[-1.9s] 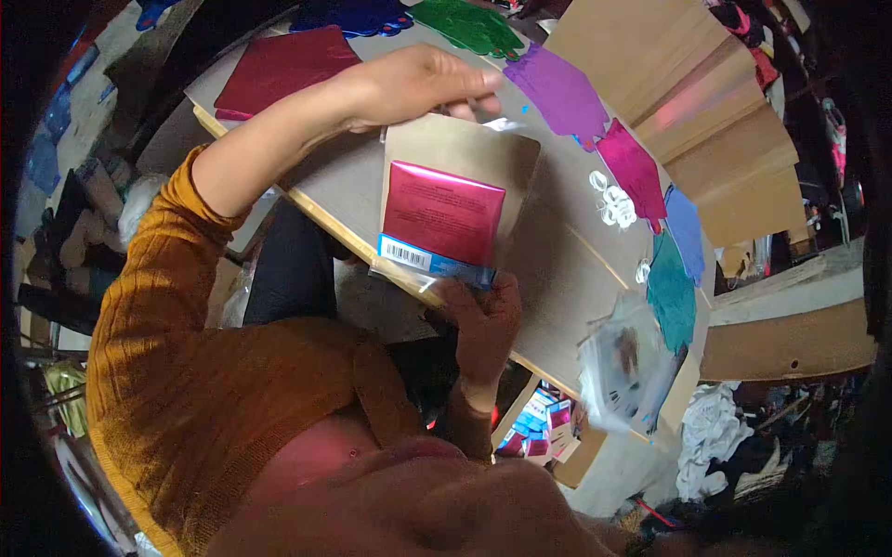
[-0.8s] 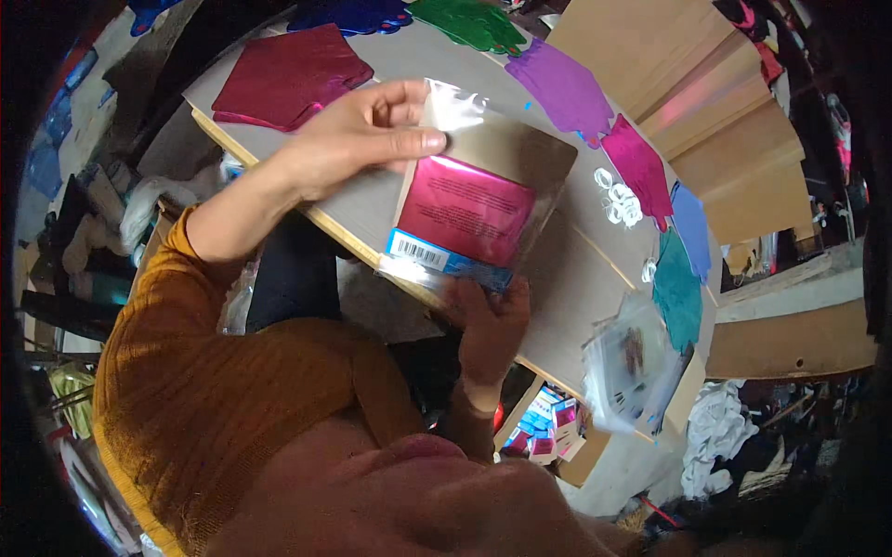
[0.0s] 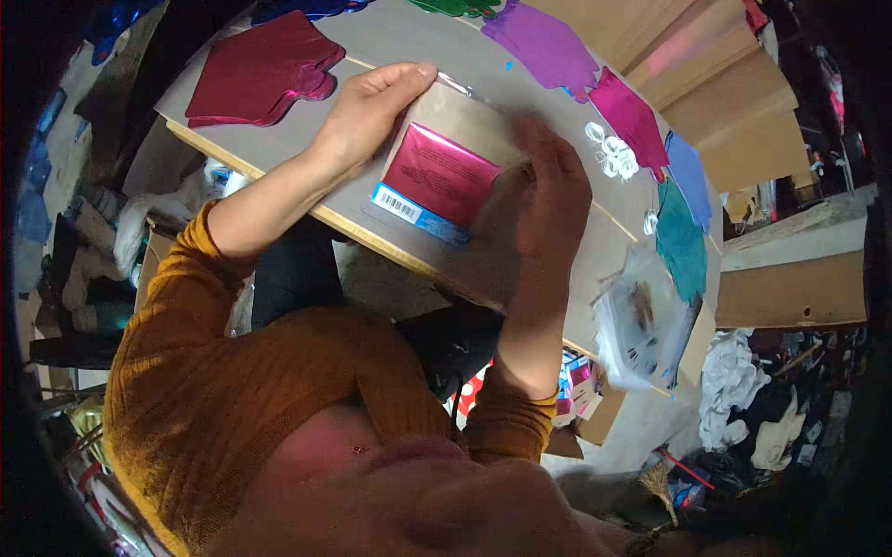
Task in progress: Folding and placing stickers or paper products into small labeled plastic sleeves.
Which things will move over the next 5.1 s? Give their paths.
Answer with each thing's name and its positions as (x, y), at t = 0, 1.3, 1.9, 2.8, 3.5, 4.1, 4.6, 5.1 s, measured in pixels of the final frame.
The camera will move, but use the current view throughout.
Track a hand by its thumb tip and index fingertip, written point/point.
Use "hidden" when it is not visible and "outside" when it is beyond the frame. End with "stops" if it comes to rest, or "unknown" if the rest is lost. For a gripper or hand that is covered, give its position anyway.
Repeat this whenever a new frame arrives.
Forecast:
clear sleeve with folded pink foil and blue barcode card: (443, 164) (422, 162) (431, 163) stops
left hand: (429, 73)/(447, 86) (383, 262)/(401, 235) (384, 206)/(398, 177) (393, 204)/(409, 181) (391, 205)/(403, 183) (403, 209)/(411, 192) (399, 214)/(411, 192) (400, 216)/(412, 194)
right hand: (538, 130)/(525, 119) (427, 220)/(436, 208) (669, 333)/(672, 329) (687, 309)/(691, 308) (689, 313)/(691, 323) (463, 256)/(469, 228) (472, 257)/(490, 249) (483, 237)/(505, 227)

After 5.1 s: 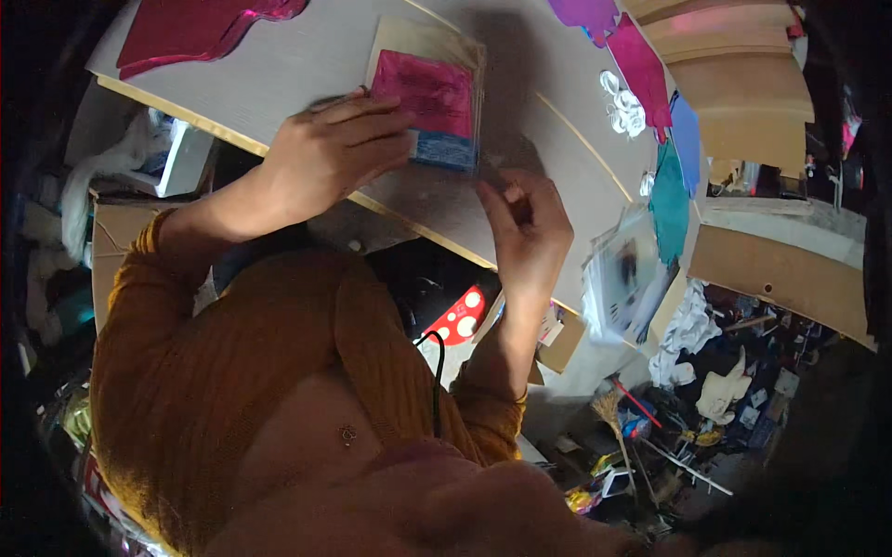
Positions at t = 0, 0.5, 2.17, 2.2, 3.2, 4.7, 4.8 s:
clear sleeve with folded pink foil and blue barcode card: (425, 100) (429, 101) (417, 124) (416, 124) (383, 126) hidden hidden
left hand: (386, 163)/(402, 138) (385, 146)/(410, 120) (346, 172)/(348, 157) (345, 170)/(347, 155) (325, 202)/(353, 174) (285, 177)/(316, 150) (393, 280)/(428, 240)
right hand: (482, 189)/(508, 180) (448, 198)/(449, 184) (461, 222)/(483, 195) (460, 217)/(480, 192) (458, 215)/(484, 181) (467, 315)/(459, 297) (453, 305)/(448, 274)

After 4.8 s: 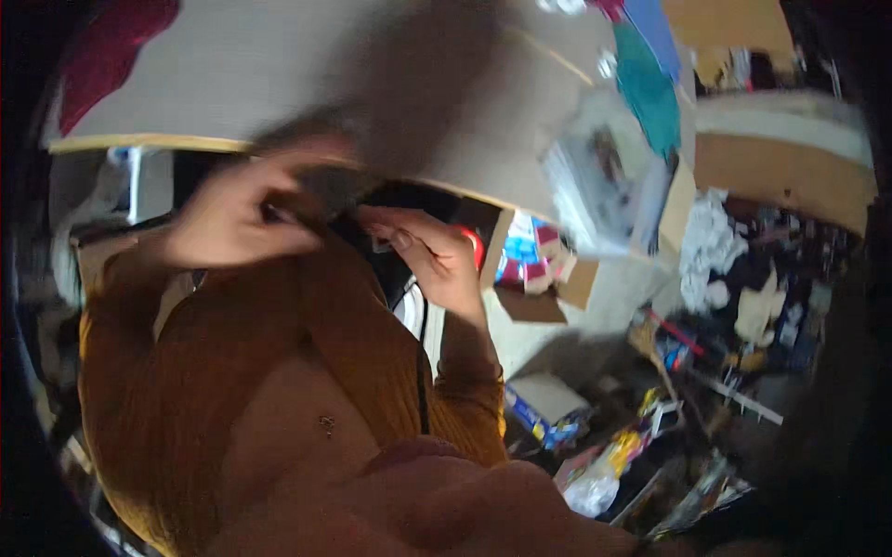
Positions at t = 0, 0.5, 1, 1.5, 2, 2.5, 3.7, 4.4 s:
left hand: (304, 224)/(326, 171) (159, 245)/(156, 226) (198, 17)/outside outside outside outside outside outside
right hand: (389, 240)/(373, 206) (436, 3)/outside outside outside outside outside unknown

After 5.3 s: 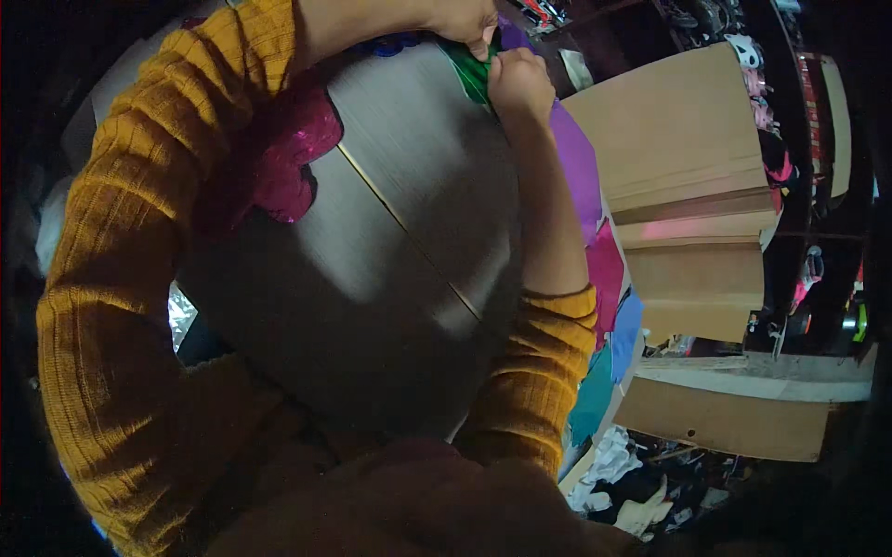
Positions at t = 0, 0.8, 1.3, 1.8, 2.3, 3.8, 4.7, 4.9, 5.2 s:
purple foil balloon: (519, 39) (560, 51) outside outside hidden (202, 70) (218, 75) (224, 73) (227, 67)
green foil balloon: (474, 64) (608, 34) outside outside outside (63, 147) (80, 134) (85, 128) (83, 127)
dark blue foil balloon: (334, 15) (334, 15) (334, 15) (310, 13) (302, 5) (144, 153) (168, 124) (177, 119) (191, 113)
pink-red foil balloon: (279, 153) (279, 153) (279, 153) (279, 153) (279, 153) (279, 153) (210, 178) (206, 169) (204, 159)
left hand: (475, 58)/(476, 48) (477, 86)/(480, 82) (295, 22)/(290, 15) outside (186, 17)/(193, 10) (142, 192)/(151, 159) (159, 157)/(157, 144) (155, 158)/(154, 133) (157, 198)/(151, 164)
right hand: (480, 61)/(502, 61) (693, 92)/(694, 100) outside outside outside (199, 132)/(176, 124) (186, 161)/(206, 158) (189, 153)/(209, 151) (196, 142)/(215, 139)

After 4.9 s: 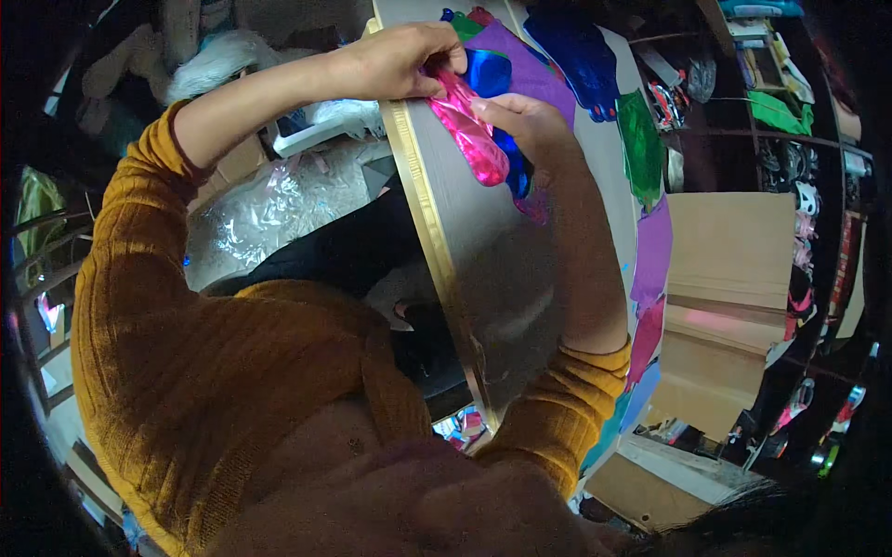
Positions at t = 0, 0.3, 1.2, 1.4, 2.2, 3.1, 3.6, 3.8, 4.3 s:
purple foil balloon: (528, 75) (531, 73) hidden hidden (550, 330) (526, 315) (528, 322) (543, 334) (534, 333)
green foil balloon: (464, 26) (459, 23) hidden hidden (526, 310) (492, 305) (504, 306) hidden hidden
dark blue foil balloon: (491, 81) (505, 86) (547, 180) (631, 216) (551, 270) (567, 261) hidden hidden hidden
pink-red foil balloon: (468, 125) (475, 119) (500, 102) (672, 153) (503, 265) (495, 247) (494, 249) hidden hidden
left hand: (447, 90)/(452, 70) (438, 120)/(462, 95) (430, 143)/(450, 115) (432, 144)/(451, 114) (543, 275)/(557, 249) (574, 264)/(596, 241) (596, 299)/(613, 279) (521, 359)/(559, 348) (449, 354)/(481, 356)
right hand: (472, 107)/(471, 113) (481, 104)/(480, 108) (561, 101)/(555, 99) (716, 177)/(738, 185) (532, 371)/(567, 359) (551, 362)/(590, 351) (552, 368)/(591, 354) (536, 402)/(573, 379) (507, 426)/(527, 411)

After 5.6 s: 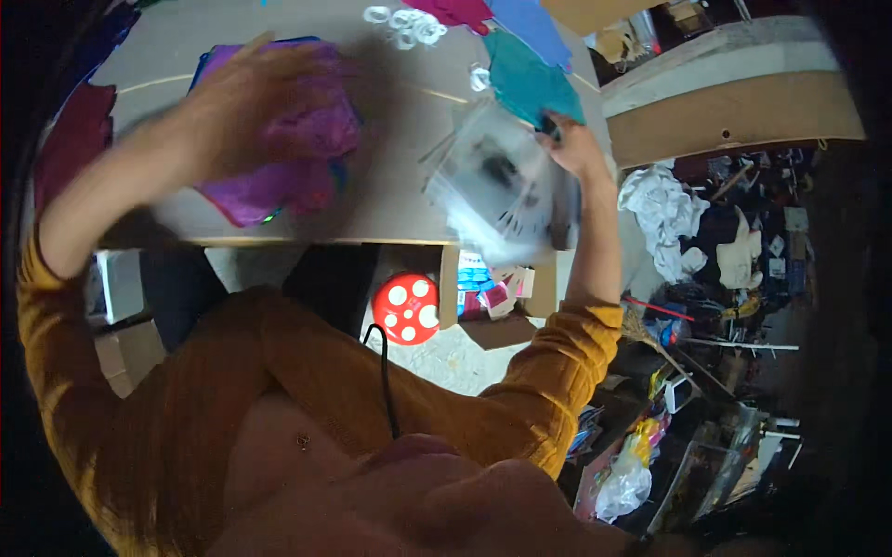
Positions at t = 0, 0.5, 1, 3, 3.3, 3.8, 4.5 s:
teal foil balloon: (531, 81) (535, 97) (551, 104) (601, 61) (555, 32) outside outside
light blue foil balloon: (531, 28) (531, 28) (531, 28) outside (621, 14) outside hidden
magenta foil balloon: (453, 11) (453, 11) (453, 11) (453, 11) (453, 11) outside outside
left hand: (298, 145)/(326, 97) (534, 89)/(544, 76) (524, 99)/(540, 93) (532, 54)/(523, 46) (497, 25)/(493, 15) (375, 7)/outside outside
right hand: (541, 127)/(548, 107) (545, 109)/(556, 120) (569, 99)/(570, 103) (648, 36)/(649, 46) (630, 5)/(635, 11) outside outside

